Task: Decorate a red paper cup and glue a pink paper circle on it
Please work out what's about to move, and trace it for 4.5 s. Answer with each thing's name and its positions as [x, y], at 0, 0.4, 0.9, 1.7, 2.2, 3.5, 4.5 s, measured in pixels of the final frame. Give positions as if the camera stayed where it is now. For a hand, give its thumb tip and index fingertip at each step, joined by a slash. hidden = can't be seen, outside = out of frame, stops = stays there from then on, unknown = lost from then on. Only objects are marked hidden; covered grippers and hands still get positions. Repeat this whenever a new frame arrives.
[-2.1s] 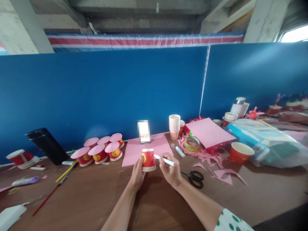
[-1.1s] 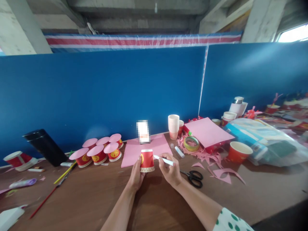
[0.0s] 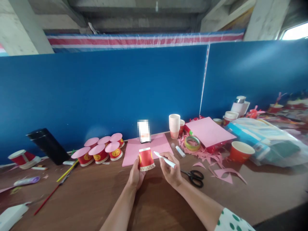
white marker pen: [165, 159] [159, 167] [158, 166] [159, 166] [159, 166] stops
right hand: [163, 159]/[160, 157] [156, 168]/[152, 163] [156, 168]/[151, 163] [156, 167]/[151, 163] [157, 166]/[152, 163] [158, 165]/[155, 163] [158, 164]/[154, 162]

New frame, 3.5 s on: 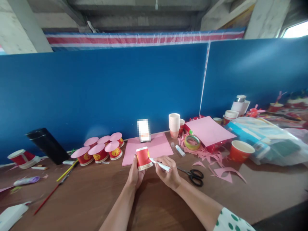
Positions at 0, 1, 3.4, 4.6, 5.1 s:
red paper cup with gold emblem: [143, 158] [144, 159] [149, 160] [150, 161] hidden
left hand: [138, 154]/[144, 152] [138, 155]/[144, 152] [143, 156]/[148, 154] [146, 157]/[149, 154] unknown

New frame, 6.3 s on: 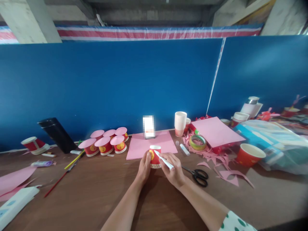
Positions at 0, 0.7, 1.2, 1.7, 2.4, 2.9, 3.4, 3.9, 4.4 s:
red paper cup with gold emblem: [155, 157] [155, 156] [155, 156] [156, 157] [149, 155] stops
left hand: [149, 152]/[154, 151] [150, 153]/[153, 151] [150, 153]/[154, 150] [150, 153]/[154, 150] [143, 151]/[148, 151] [140, 151]/[147, 149] [141, 150]/[148, 149] stops

